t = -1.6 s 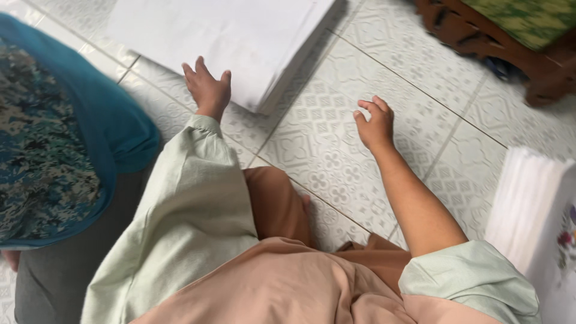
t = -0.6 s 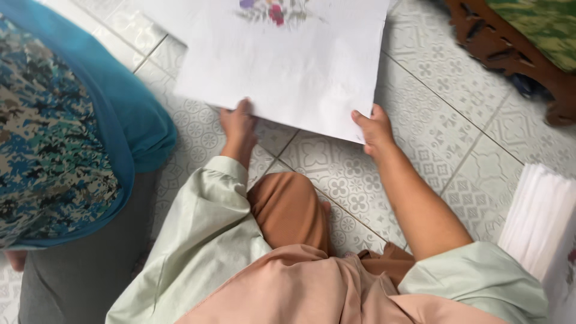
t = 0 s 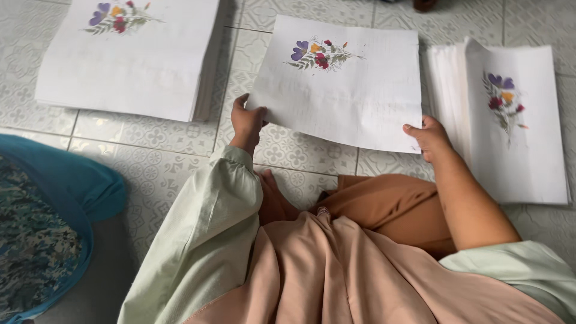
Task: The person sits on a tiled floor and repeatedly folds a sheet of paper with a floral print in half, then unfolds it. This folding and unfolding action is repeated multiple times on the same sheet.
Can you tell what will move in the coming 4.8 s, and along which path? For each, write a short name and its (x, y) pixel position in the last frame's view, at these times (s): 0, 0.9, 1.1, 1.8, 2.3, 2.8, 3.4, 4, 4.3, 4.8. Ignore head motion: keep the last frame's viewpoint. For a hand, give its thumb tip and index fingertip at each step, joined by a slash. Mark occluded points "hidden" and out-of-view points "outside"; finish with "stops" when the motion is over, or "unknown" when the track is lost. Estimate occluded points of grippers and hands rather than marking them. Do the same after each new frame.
white sheet with floral print: (340, 83) (348, 96) (348, 98) (353, 99) (351, 103) (352, 95) (350, 91) (355, 84) (349, 92) (343, 101)
left hand: (266, 107)/(246, 95) (281, 125)/(263, 117) (278, 122)/(262, 116) (276, 124)/(273, 118) (277, 115)/(274, 116) (270, 107)/(269, 106) (266, 97)/(257, 103) (271, 97)/(258, 106) (269, 109)/(260, 117) (271, 120)/(262, 126)
right hand: (405, 125)/(413, 117) (411, 135)/(425, 131) (412, 134)/(424, 131) (416, 126)/(424, 119) (418, 124)/(418, 125) (423, 122)/(437, 133) (434, 115)/(441, 121) (433, 108)/(439, 115) (419, 119)/(424, 127) (405, 129)/(415, 139)

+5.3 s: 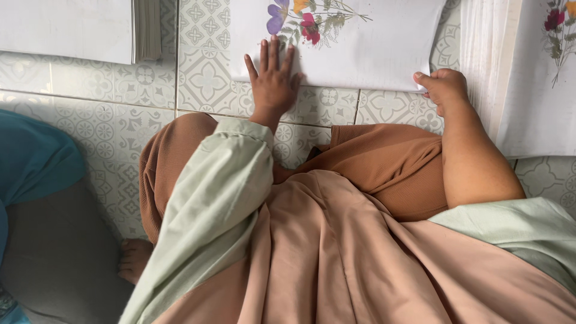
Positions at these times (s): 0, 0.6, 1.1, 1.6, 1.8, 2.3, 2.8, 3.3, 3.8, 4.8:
left hand: (300, 71)/(291, 44) (304, 76)/(293, 50) (308, 78)/(292, 49) (307, 78)/(291, 48) (307, 77)/(291, 48) (307, 78)/(292, 48) (306, 80)/(291, 48) (308, 78)/(290, 47) (304, 79)/(290, 48) (305, 113)/(291, 83)
right hand: (415, 75)/(430, 85) (415, 73)/(428, 83) (415, 74)/(427, 80) (414, 75)/(427, 85) (413, 73)/(425, 83) (413, 75)/(432, 66) (359, 77)/(360, 51) (323, 70)/(332, 41) (354, 69)/(368, 47) (315, 66)/(325, 40)

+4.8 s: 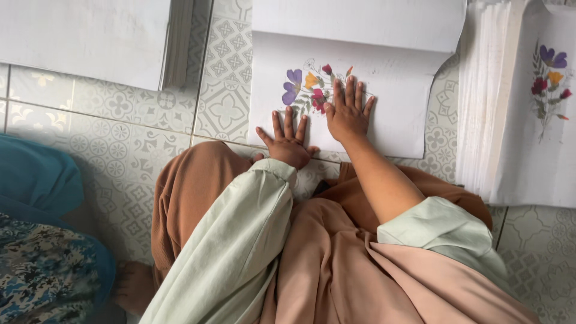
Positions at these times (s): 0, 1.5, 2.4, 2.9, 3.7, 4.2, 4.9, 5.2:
white sheet with floral print: (347, 76) (345, 61) (346, 60) (348, 63) (337, 81) (341, 91) (347, 84) (362, 103)
left hand: (315, 146)/(304, 118) (345, 5)/outside outside outside (261, 53)/(237, 41) (266, 109)/(245, 99) (238, 88)/(233, 86) (247, 87)/(248, 91)
right hand: (327, 104)/(337, 82) (339, 37)/(346, 9) outside outside (424, 63)/(441, 59) (416, 143)/(431, 145) (453, 127)/(455, 126) (485, 140)/(478, 138)

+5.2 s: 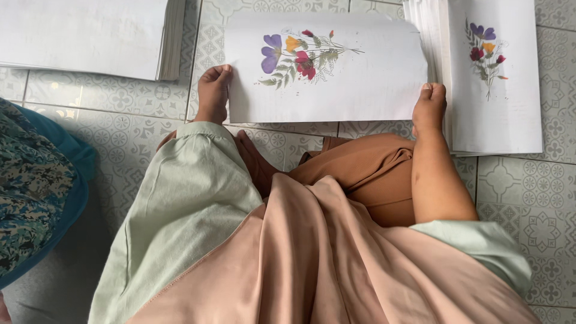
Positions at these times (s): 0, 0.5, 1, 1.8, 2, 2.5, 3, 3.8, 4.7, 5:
white sheet with floral print: (324, 67) (330, 49) (327, 41) (317, 51) (317, 49) (321, 58) (318, 77) (317, 70) stops
left hand: (229, 65)/(231, 71) (236, 70)/(226, 82) (241, 65)/(233, 60) (238, 78)/(224, 80) (241, 80)/(230, 81) (244, 73)/(228, 82) (243, 102)/(231, 104) (241, 97)/(235, 94) (238, 103)/(236, 95) (237, 101)/(236, 95)
right hand: (427, 85)/(424, 87) (426, 74)/(422, 80) (402, 79)/(410, 75) (392, 88)/(398, 91) (395, 86)/(398, 87) (389, 89)/(411, 91) (379, 113)/(399, 109) (377, 103)/(390, 104) (374, 107)/(391, 104) (375, 107)/(391, 104)

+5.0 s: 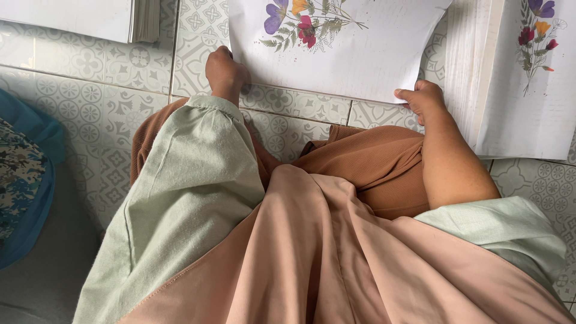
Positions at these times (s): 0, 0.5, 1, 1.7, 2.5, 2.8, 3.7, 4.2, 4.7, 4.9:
left hand: (234, 72)/(232, 63) (233, 71)/(231, 63) (232, 67)/(231, 62) (231, 67)/(229, 62) (233, 60)/(229, 59) (231, 62)/(229, 59) (232, 56)/(228, 52) (232, 58)/(229, 54) (255, 48)/(256, 34) (278, 59)/(264, 40)
right hand: (395, 94)/(415, 93) (395, 92)/(414, 93) (397, 89)/(404, 89) (396, 87)/(404, 87) (397, 82)/(407, 88) (403, 75)/(418, 81) (396, 78)/(419, 79) stops

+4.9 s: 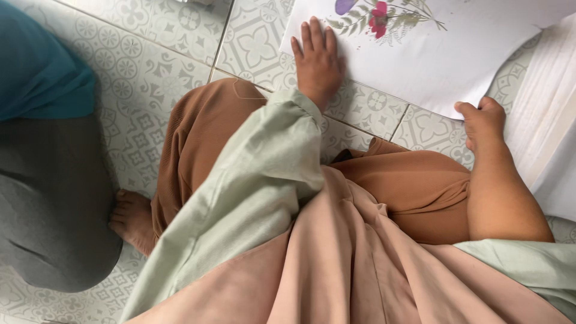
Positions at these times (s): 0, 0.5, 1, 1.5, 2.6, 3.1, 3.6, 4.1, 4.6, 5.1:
left hand: (335, 54)/(326, 28) (348, 64)/(327, 30) (347, 65)/(324, 33) (360, 74)/(323, 33) (360, 73)/(324, 32) (360, 73)/(325, 33) (358, 77)/(325, 35) (359, 78)/(331, 36) (359, 77)/(347, 37) (368, 77)/(360, 34)
right hand: (457, 106)/(485, 115) (456, 106)/(485, 116) (457, 105)/(485, 116) (459, 104)/(485, 115) (457, 108)/(482, 114) (457, 106)/(481, 72) (392, 78)/(414, 57) (382, 71)/(397, 45) (378, 71)/(393, 45) (383, 77)/(393, 55)

